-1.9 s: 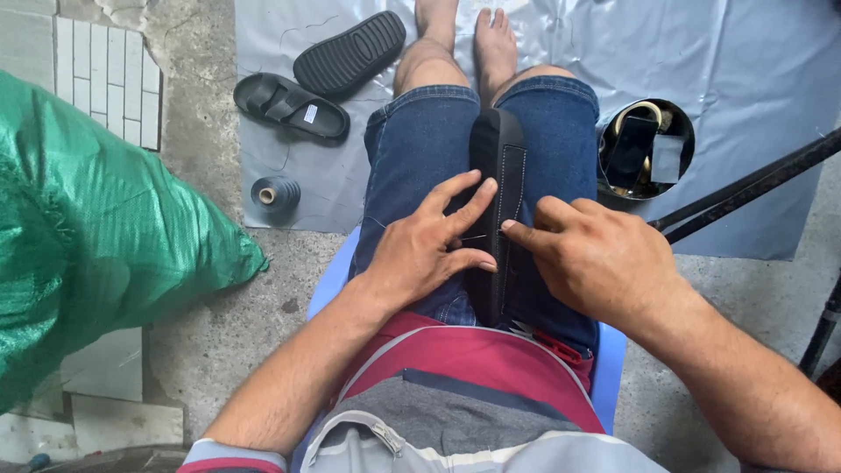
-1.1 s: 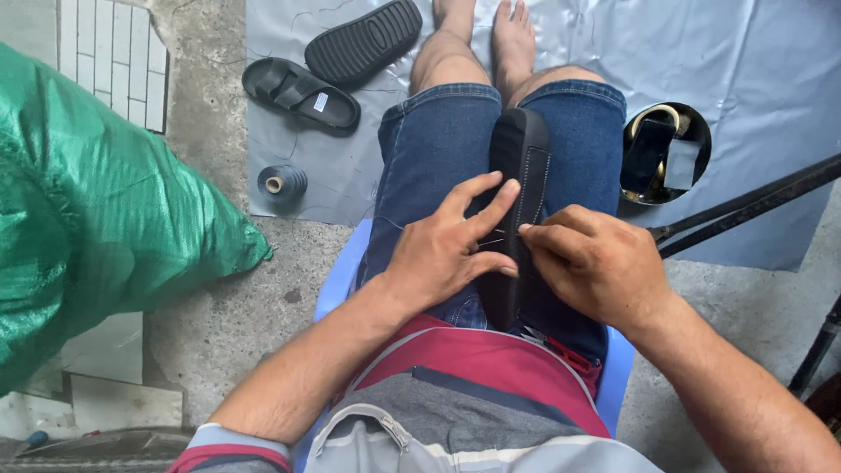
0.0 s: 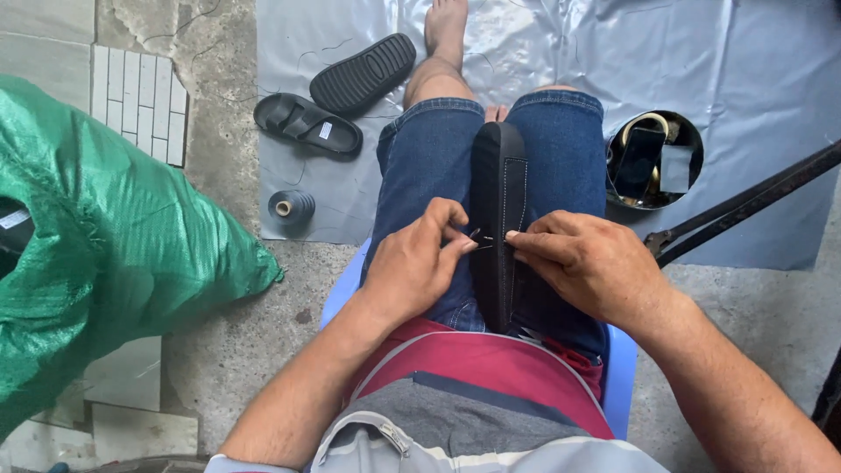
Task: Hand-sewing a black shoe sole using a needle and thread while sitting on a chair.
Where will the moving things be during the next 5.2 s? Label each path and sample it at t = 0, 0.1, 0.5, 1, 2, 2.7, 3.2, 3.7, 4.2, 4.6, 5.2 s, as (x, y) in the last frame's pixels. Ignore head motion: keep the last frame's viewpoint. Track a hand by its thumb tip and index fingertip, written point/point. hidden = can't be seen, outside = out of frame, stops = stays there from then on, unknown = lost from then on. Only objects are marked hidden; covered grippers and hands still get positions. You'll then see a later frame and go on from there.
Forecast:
sewing awl with metal needle: (509, 240) (508, 240) (509, 239) (511, 239) (568, 227) (523, 242) (783, 171) hidden hidden hidden (521, 238)
length of thin grey thread: (478, 242) (481, 242) (482, 245) (483, 244) (543, 250) (513, 248) (530, 242) (509, 257) (517, 237) (513, 240) (453, 237)
left hand: (469, 241)/(462, 219) (477, 248)/(476, 223) (467, 246)/(481, 188) (472, 245)/(484, 179) (518, 272)/(521, 216) (500, 272)/(504, 267) (477, 274)/(490, 265) (462, 266)/(470, 263) (489, 277)/(485, 218) (473, 241)/(486, 218) (376, 205)/(365, 176)
right hand: (525, 253)/(509, 239) (525, 252)/(509, 239) (531, 252)/(509, 239) (533, 250)/(511, 239) (607, 259)/(565, 218) (526, 258)/(532, 253) (784, 157)/(770, 137) (521, 227)/(519, 218) (526, 235)/(518, 226) (528, 239)/(517, 233) (560, 257)/(524, 232)

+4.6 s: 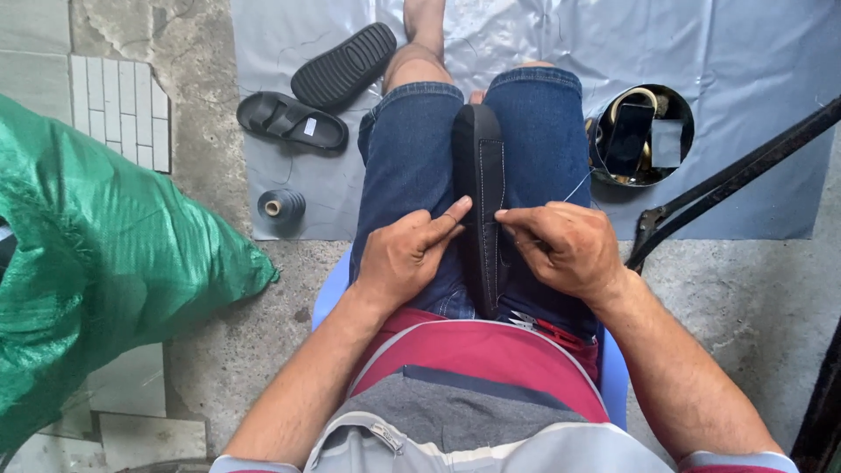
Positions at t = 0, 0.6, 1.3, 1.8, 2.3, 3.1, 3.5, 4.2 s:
sewing awl with metal needle: hidden (505, 221) (497, 218) (498, 219) (491, 220) (486, 214) (492, 218) (548, 204)
length of thin grey thread: (497, 223) (436, 225) (460, 227) (464, 226) (456, 225) (459, 226) (474, 226) (519, 230)
left hand: (457, 227)/(468, 203) (356, 196)/(343, 168) (478, 244)/(465, 168) (482, 242)/(474, 170) (476, 240)/(464, 165) (434, 236)/(444, 223) (462, 238)/(474, 227) (443, 232)/(490, 194)
right hand: (512, 222)/(500, 216) (544, 238)/(507, 215) (533, 225)/(494, 210) (526, 229)/(499, 212) (525, 232)/(492, 220) (516, 229)/(498, 215) (510, 228)/(492, 217) (589, 233)/(549, 196)

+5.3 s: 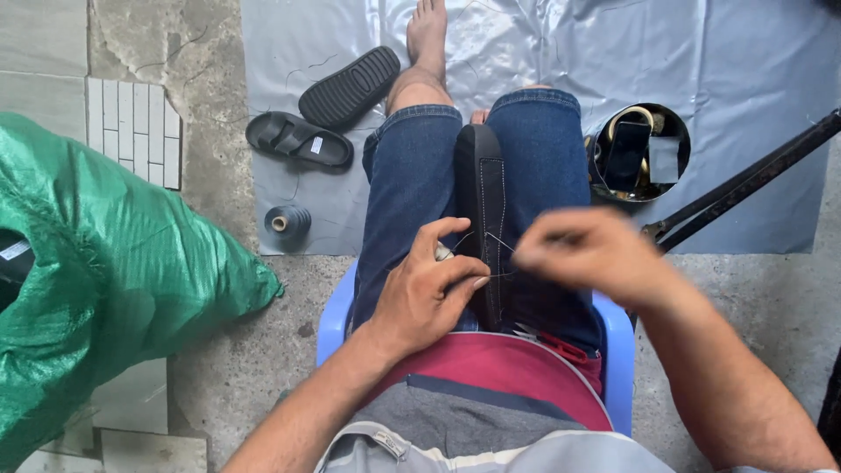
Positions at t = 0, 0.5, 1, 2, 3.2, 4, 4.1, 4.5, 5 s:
sewing awl with metal needle: (559, 239) hidden hidden (557, 223) (496, 230) (493, 226) (492, 225) (493, 225) (486, 224)
length of thin grey thread: (499, 243) (501, 255) (489, 233) (502, 239) (470, 237) (384, 262) stops
left hand: (479, 278)/(483, 273) (449, 260)/(459, 256) (481, 267)/(474, 219) (332, 215)/(380, 142) (484, 264)/(469, 231) stops
right hand: (522, 257)/(516, 256) (515, 229)/(508, 221) (504, 226)/(497, 220) (521, 219)/(524, 202) (535, 242)/(496, 224) (532, 234)/(491, 218) (531, 232)/(489, 218) (521, 234)/(494, 217) (511, 226)/(485, 219)

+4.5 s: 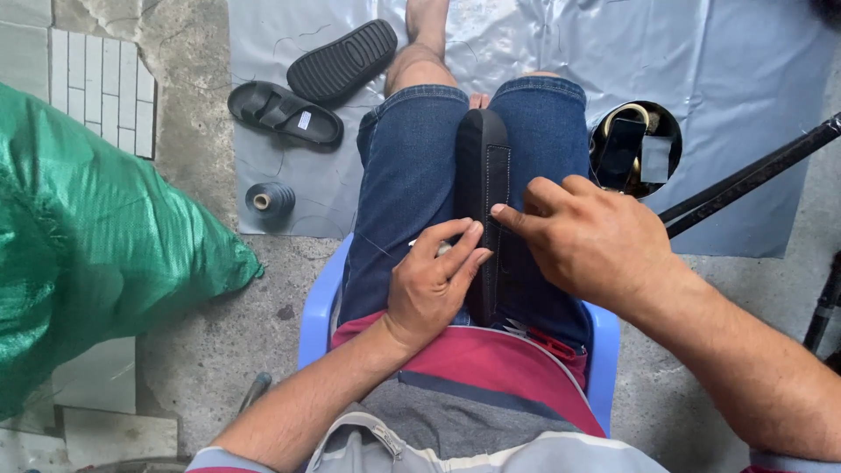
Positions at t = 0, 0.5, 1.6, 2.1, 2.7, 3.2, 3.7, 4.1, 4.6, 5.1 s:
black sandal with white stitching: (484, 215) (479, 211) (482, 215) (490, 211) (489, 218) (498, 217) (511, 215) (506, 212) (503, 212) (492, 213)
sewing awl with metal needle: (497, 217) (489, 216) (488, 211) (497, 209) (547, 203) (514, 212) hidden hidden hidden hidden
length of thin grey thread: (381, 248) (383, 250) (470, 223) (498, 228) (532, 235) (495, 222) (537, 217) (491, 214) (500, 204) (482, 212)
left hand: (483, 256)/(482, 227) (483, 255)/(475, 227) (457, 231)/(469, 218) (458, 230)/(498, 193) (515, 242)/(515, 200) (502, 245)/(504, 236) (511, 255)/(514, 242) (469, 242)/(472, 236) (491, 253)/(485, 194) (451, 235)/(476, 211)
right hand: (525, 228)/(498, 209) (514, 219)/(489, 210) (519, 223)/(492, 210) (527, 232)/(494, 213) (592, 228)/(546, 190) (520, 226)/(533, 228) (719, 92)/(726, 77) (529, 193)/(524, 186) (525, 190)/(518, 183) (512, 192)/(505, 182)

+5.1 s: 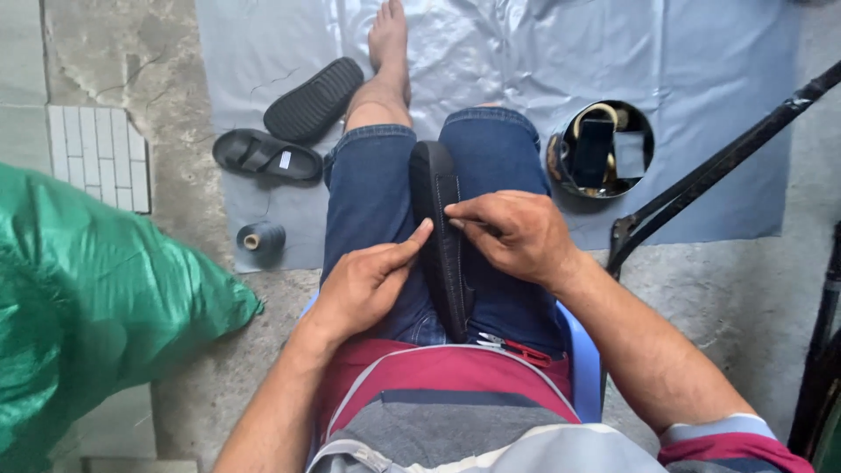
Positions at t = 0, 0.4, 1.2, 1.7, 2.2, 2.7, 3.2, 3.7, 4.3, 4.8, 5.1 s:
black sandal with white stitching: (440, 240) (440, 237) (439, 190) (445, 179) (452, 192) (454, 223) (439, 238) (421, 240) stops
length of thin grey thread: (442, 236) (429, 243) hidden hidden hidden (475, 237) (475, 237) (475, 237) (442, 244) stops
left hand: (408, 264)/(429, 239) (400, 254)/(406, 221) (466, 226)/(444, 175) (454, 212)/(447, 177) (473, 226)/(455, 180) (479, 254)/(457, 191) (454, 268)/(425, 204) (431, 274)/(400, 207) (435, 272)/(415, 206) stops
right hand: (456, 219)/(447, 211) (468, 215)/(462, 201) (583, 157)/(635, 144) unknown

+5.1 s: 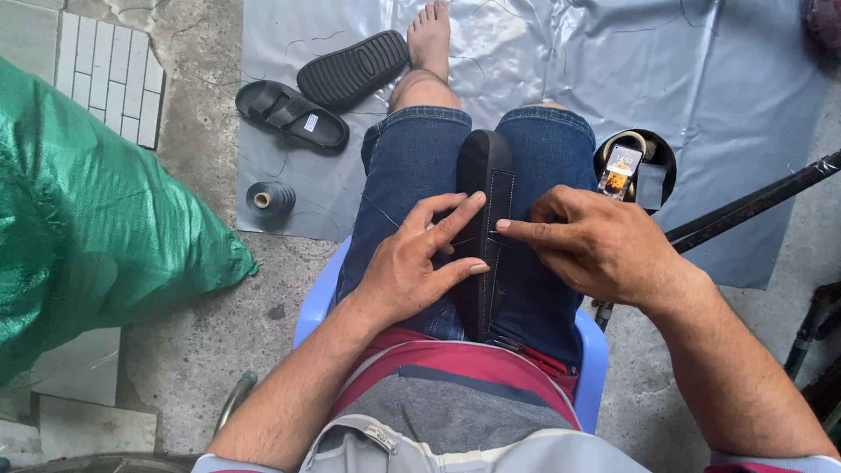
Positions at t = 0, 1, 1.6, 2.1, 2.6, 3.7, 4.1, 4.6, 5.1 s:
sewing awl with metal needle: (499, 234) (496, 232) (486, 232) (483, 233) (484, 233) (546, 263) (542, 238) (550, 255) (508, 242)
length of thin grey thread: (463, 242) (478, 243) (481, 246) (483, 243) (471, 237) (506, 228) (497, 225) (490, 235) (493, 240)
left hand: (480, 268)/(478, 200) (485, 266)/(485, 205) (477, 263)/(471, 195) (449, 260)/(451, 226) (458, 253)/(462, 242) (488, 244)/(493, 236) (492, 247)/(500, 229) (485, 247)/(485, 242) (492, 290)/(489, 283)
right hand: (538, 240)/(499, 223) (529, 246)/(497, 225) (515, 241)/(489, 232) (506, 242)/(496, 231) (513, 247)/(490, 230) (530, 280)/(522, 213) (511, 242)/(511, 235) (515, 249)/(506, 223) (517, 254)/(527, 249)

